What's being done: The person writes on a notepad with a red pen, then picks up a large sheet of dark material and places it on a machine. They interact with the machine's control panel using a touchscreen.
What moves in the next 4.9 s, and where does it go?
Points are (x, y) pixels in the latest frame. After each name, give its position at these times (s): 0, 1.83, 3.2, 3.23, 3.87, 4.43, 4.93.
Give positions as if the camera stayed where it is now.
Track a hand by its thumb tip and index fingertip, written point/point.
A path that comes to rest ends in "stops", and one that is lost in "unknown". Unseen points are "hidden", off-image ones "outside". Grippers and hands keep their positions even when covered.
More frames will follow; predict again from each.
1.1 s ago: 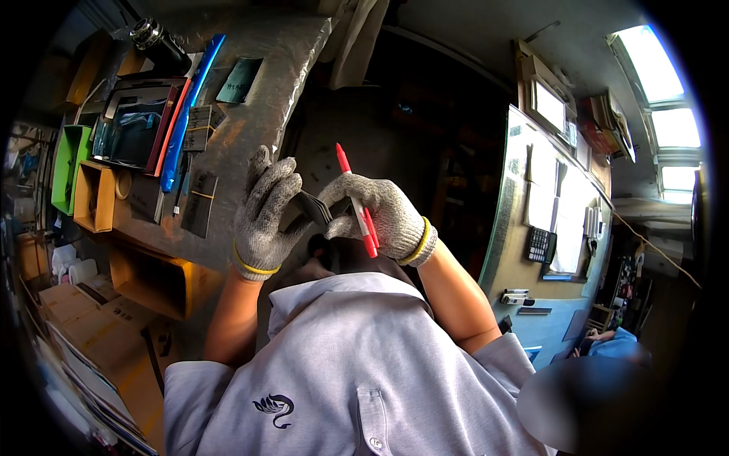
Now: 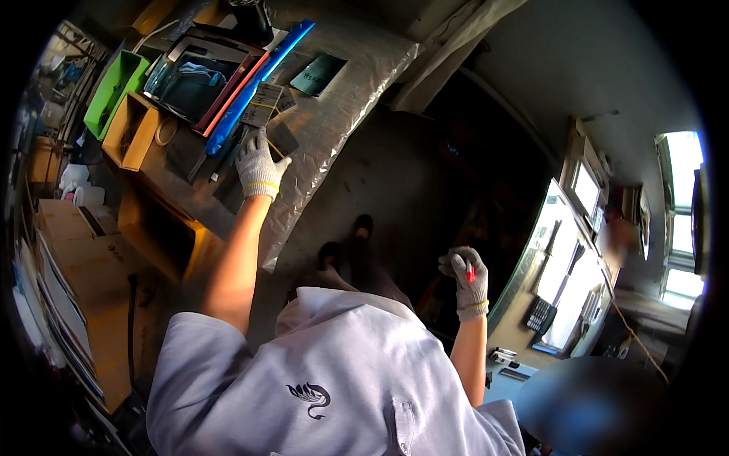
red and white pen: (469, 271) (485, 323) stops
left hand: (288, 160)/(261, 128) (539, 211)/(559, 218) (537, 210)/(550, 226) stops
right hand: (453, 255)/(451, 252) (490, 315)/(487, 321) stops

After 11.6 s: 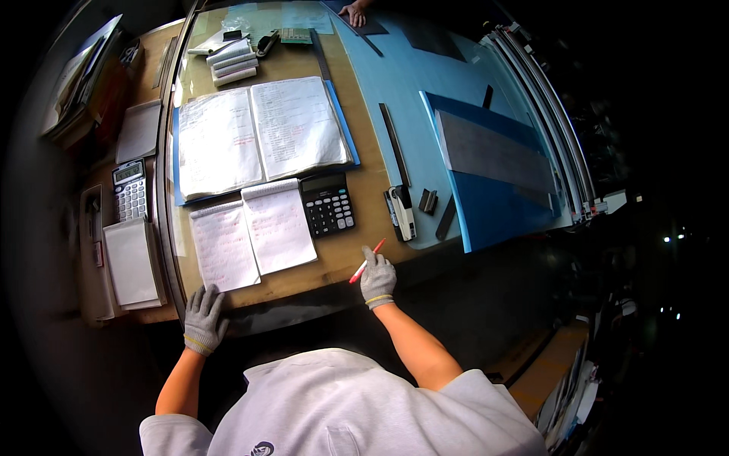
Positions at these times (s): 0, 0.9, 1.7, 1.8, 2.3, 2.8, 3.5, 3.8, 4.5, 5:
long dark gray sheet: (501, 156) (501, 156) (501, 156) (501, 156) (501, 156) (501, 156) (503, 162) (487, 188) stops
gray knit work glove: hidden (469, 253) (422, 196) (376, 165) (398, 161) stops
left hand: (224, 322)/(220, 294) (478, 272)/(472, 261) (428, 153)/(429, 149) (386, 131)/(383, 126) (411, 162)/(412, 146) (462, 209)/(460, 200) (459, 226)/(453, 219) (442, 230)/(438, 227) (440, 236)/(435, 236) (445, 235)/(441, 235)
right hand: (367, 265)/(367, 248) (463, 228)/(457, 229) (497, 219)/(480, 203) (497, 226)/(480, 220) (435, 169)/(439, 155) (436, 174)/(439, 154) (473, 171)/(473, 170) (468, 240)/(466, 227) (462, 238)/(460, 220) (463, 236)/(463, 233)

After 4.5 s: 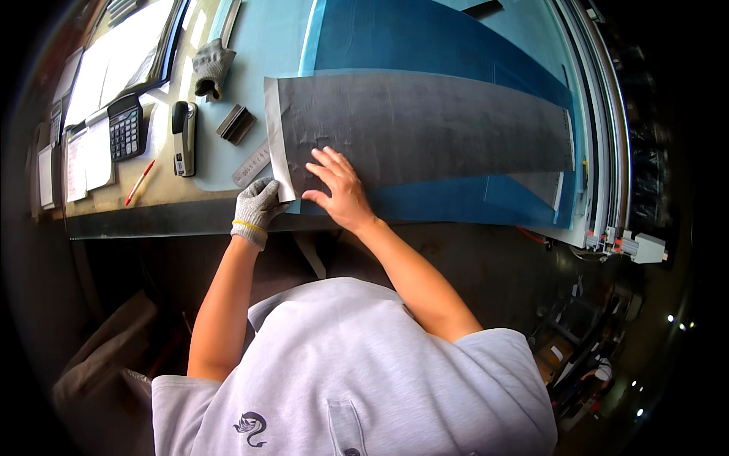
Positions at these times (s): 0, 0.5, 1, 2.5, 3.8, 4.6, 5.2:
left hand: (274, 181)/(278, 180) (283, 181)/(285, 180) (285, 182)/(288, 180) (281, 108)/(278, 109) (271, 150)/(269, 146) (271, 149)/(268, 145) (203, 89)/(205, 78)
right hand: (308, 194)/(311, 164) (302, 191)/(307, 186) (312, 181)/(315, 183) (337, 168)/(344, 134) (396, 177)/(396, 193) (401, 177)/(401, 195) (397, 195)/(392, 207)

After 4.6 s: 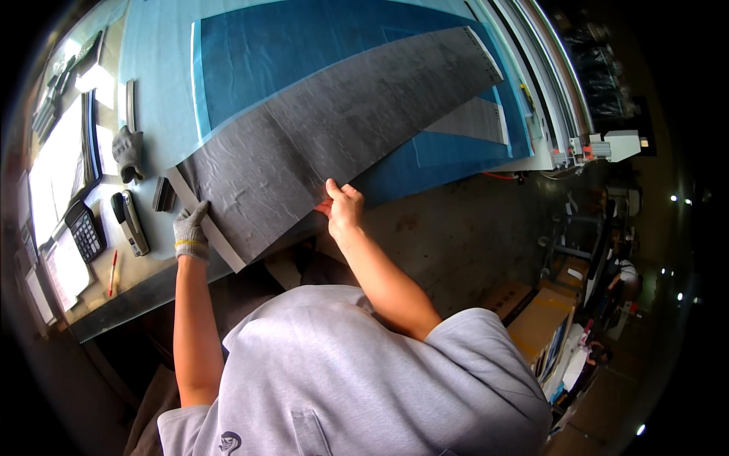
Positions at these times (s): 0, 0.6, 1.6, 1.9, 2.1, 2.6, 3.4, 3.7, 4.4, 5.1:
long dark gray sheet: (353, 123) (350, 126) (363, 100) stops
gray knit work glove: (128, 153) (127, 153) (263, 187) (278, 196) (264, 195) (279, 194) (292, 154) (299, 140) (289, 147) (297, 129)
left hand: (204, 201)/(202, 199) (129, 174)/(128, 164) (239, 189)/(235, 179) (248, 200)/(272, 197) (234, 159)/(252, 171) (275, 165)/(282, 165) (231, 145)/(223, 137) (299, 183)/(293, 165) (306, 204)/(306, 182) (292, 169)/(288, 155)
right hand: (328, 178)/(334, 194) (327, 197)/(328, 210) (286, 176)/(278, 173) (291, 156)/(282, 152) (283, 164)/(262, 168) (300, 174)/(277, 174) (321, 166)/(306, 173) (307, 160)/(271, 171) (307, 151)/(297, 144) (284, 154)/(266, 144)

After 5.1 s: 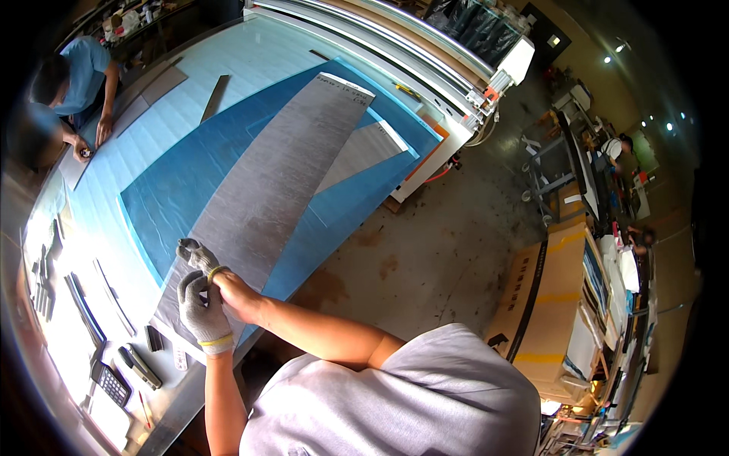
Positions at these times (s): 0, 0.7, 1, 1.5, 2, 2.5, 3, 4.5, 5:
gray knit work glove: (199, 258) (221, 251) (203, 232) (196, 245) (202, 251) (216, 271) (190, 297) hidden hidden
left hand: (213, 286)/(204, 278) (219, 281)/(218, 268) (211, 261)/(212, 256) (214, 268)/(217, 265) (203, 256)/(207, 252) (220, 288)/(221, 287) (192, 326)/(194, 324) (126, 410)/(119, 405) (126, 424)/(116, 413)
right hand: (208, 277)/(193, 276) (219, 266)/(207, 256) (204, 229)/(191, 234) (179, 242)/(170, 231) (185, 275)/(177, 264) (191, 251)/(190, 262) (163, 283)/(161, 289) (126, 408)/(128, 400) (112, 369)/(115, 371)

